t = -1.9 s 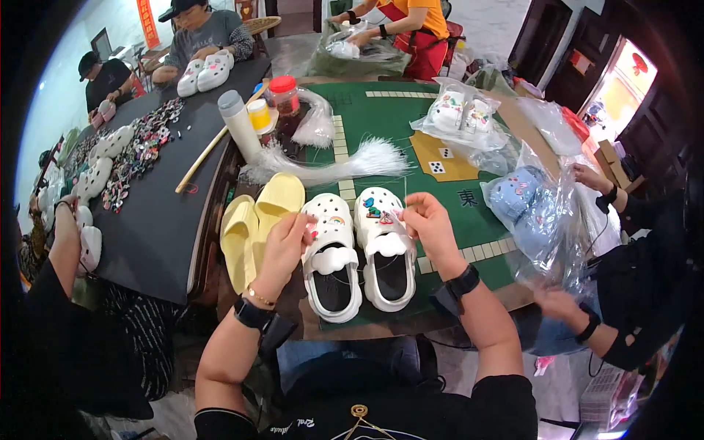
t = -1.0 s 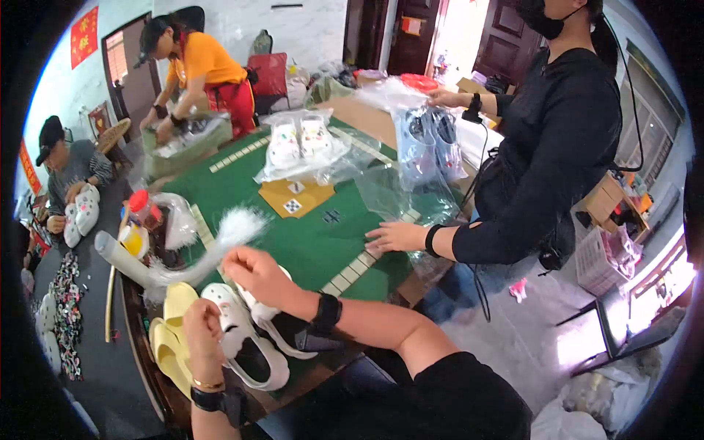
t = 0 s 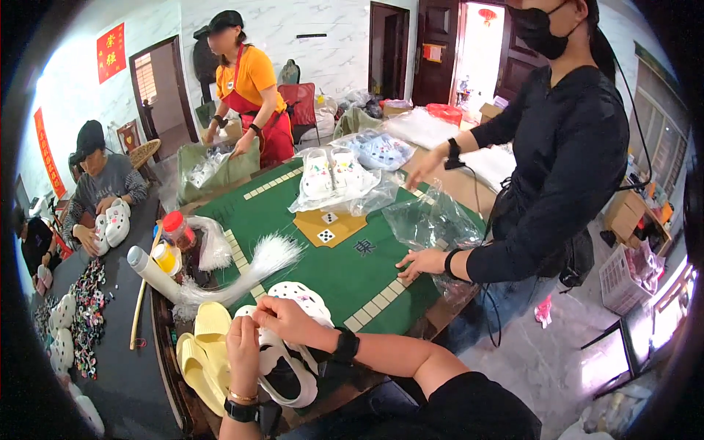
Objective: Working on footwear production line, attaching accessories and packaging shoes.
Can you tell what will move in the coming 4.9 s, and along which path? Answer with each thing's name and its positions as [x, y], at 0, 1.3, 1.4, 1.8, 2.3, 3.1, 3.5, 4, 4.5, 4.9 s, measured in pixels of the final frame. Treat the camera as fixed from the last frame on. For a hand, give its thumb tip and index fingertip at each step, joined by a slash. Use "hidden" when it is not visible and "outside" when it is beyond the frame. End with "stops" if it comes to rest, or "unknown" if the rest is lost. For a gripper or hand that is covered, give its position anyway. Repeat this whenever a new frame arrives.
thin plastic tie string: [252, 316] [259, 312] [259, 311] [260, 314] [249, 320] [258, 314] [259, 314] [260, 313] [267, 317] hidden
left hand: [246, 314]/[254, 331] [256, 313]/[262, 316] [257, 313]/[261, 316] [252, 316]/[258, 317] [242, 320]/[246, 322] [251, 316]/[254, 320] [251, 313]/[254, 317] [254, 314]/[257, 315] [262, 318]/[264, 320] [230, 329]/[221, 315]
right hand: [256, 315]/[262, 316] [264, 312]/[264, 311] [264, 311]/[264, 311] [266, 315]/[264, 312] [257, 319]/[254, 316] [269, 315]/[262, 313] [268, 314]/[262, 312] [269, 314]/[263, 312] [270, 316]/[261, 302] [290, 314]/[287, 295]

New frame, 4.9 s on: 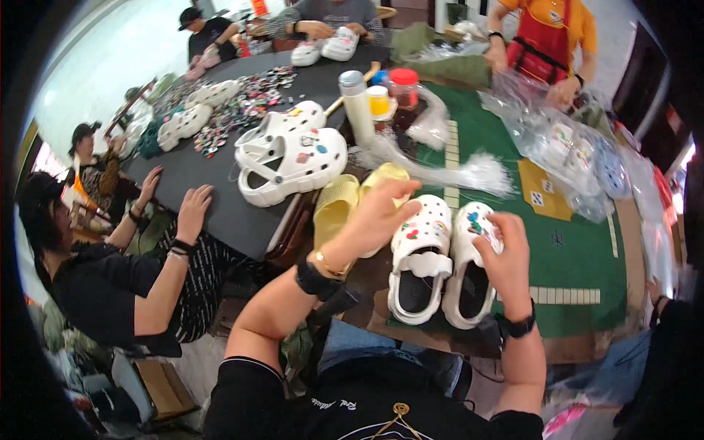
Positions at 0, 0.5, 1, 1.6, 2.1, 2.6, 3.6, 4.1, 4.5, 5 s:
pair of white clogs with charms: [445, 260] [446, 252] [487, 262] [623, 259] stops
pair of white clogs with charms: [290, 154] [300, 152] [295, 155] [432, 259] [450, 272] [450, 274] [447, 261] stops
thin plastic tie string: hidden hidden hidden hidden hidden hidden hidden hidden [523, 232] [482, 283]
left hand: [416, 206]/[416, 187] [272, 146]/[269, 130] [269, 138]/[263, 140] [418, 241]/[408, 237] [399, 241]/[404, 233] [399, 327]/[428, 274] [394, 310]/[405, 296] [396, 264]/[399, 251] [403, 288]/[405, 275] [414, 252]/[424, 234]
right hand: [480, 239]/[492, 221] [432, 274]/[461, 258] [498, 267]/[508, 256] [493, 257]/[500, 238] [492, 276]/[507, 252] [474, 300]/[496, 260] [482, 218]/[476, 204] [492, 214]/[492, 213] [532, 209]/[531, 206] [477, 311]/[482, 297]

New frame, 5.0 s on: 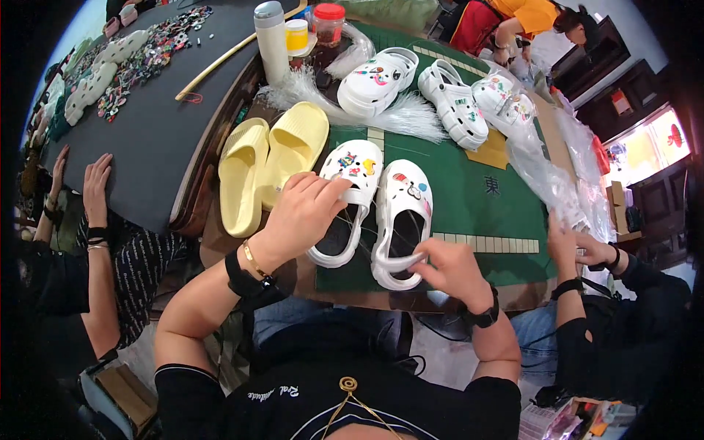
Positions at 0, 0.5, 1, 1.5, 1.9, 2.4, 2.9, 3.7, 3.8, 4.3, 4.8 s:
thin plastic tie string: [416, 236] [442, 199] [377, 268] [364, 283] [363, 327] [374, 265] [378, 295] [374, 263] [373, 266] [363, 260] [372, 220]
left hand: [336, 205]/[346, 184] [327, 227]/[336, 183] [339, 256]/[349, 242] [316, 259]/[331, 244] [318, 317]/[332, 310] [329, 251]/[340, 240] [335, 277]/[347, 266] [329, 234]/[335, 219] [327, 234]/[334, 220] [298, 190]/[298, 189] [329, 187]/[322, 197]
right hand: [412, 267]/[417, 251] [466, 234]/[457, 227] [403, 292]/[407, 283] [398, 310]/[401, 303] [402, 298]/[406, 292] [413, 263]/[407, 246] [414, 270]/[411, 258] [425, 272]/[421, 257] [420, 275]/[418, 262] [444, 226]/[443, 215] [430, 208]/[433, 218]

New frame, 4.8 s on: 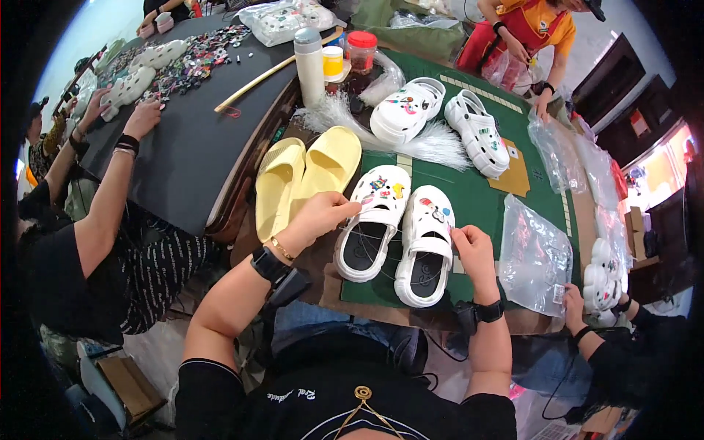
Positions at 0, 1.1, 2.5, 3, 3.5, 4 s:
left hand: [360, 207]/[352, 216] [351, 205]/[342, 185] [355, 219]/[370, 208] [345, 218]/[346, 216] [347, 222]/[350, 215] [355, 225]/[369, 212]

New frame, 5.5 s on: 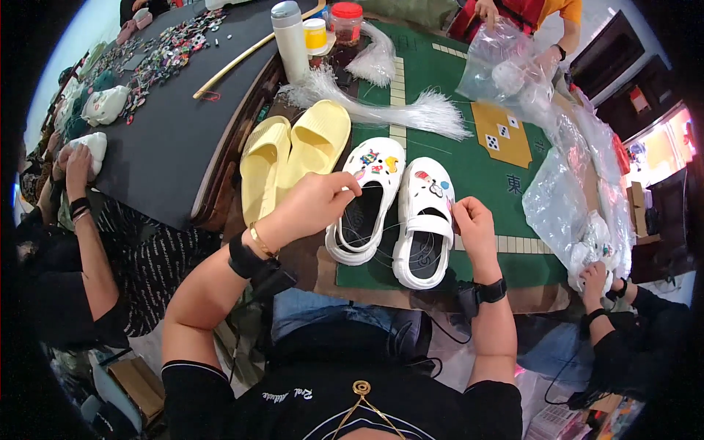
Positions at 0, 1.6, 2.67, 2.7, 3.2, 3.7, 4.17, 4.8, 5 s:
thin plastic tie string: [391, 253] [408, 225] [395, 184] [393, 183] [423, 168] [402, 170] [383, 176] [374, 177] [374, 178]
left hand: [346, 198]/[353, 204] [375, 230]/[382, 223] [365, 117]/[377, 105] [364, 114]/[375, 101] [401, 169]/[406, 164] [390, 171]/[387, 173] [375, 178]/[380, 176] [370, 174]/[365, 177] [369, 177]/[363, 178]
right hand: [455, 203]/[454, 214] [465, 186]/[460, 192] [430, 195]/[427, 194] [431, 195]/[428, 194] [446, 178]/[441, 160] [413, 176]/[407, 170] [391, 186]/[388, 178] [378, 188]/[378, 181] [379, 189]/[379, 184]

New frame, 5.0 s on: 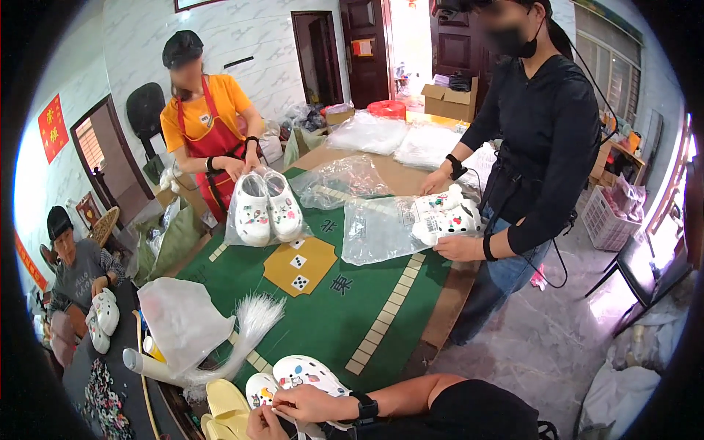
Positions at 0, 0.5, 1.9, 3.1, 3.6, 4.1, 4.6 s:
pair of white clogs with charms: [295, 388] [295, 388] [295, 388] [295, 388] [299, 397] [312, 400] [354, 261]
left hand: [268, 408]/[268, 409] [280, 407]/[277, 405] [284, 416]/[279, 414] outside [236, 422]/[225, 430] [229, 425]/[229, 433] [229, 418]/[224, 428]
right hand: [279, 409]/[276, 405] [287, 404]/[286, 402] [284, 410]/[281, 404] [354, 431]/[354, 423] [303, 409]/[303, 391] [319, 408]/[318, 392] [356, 260]/[361, 244]

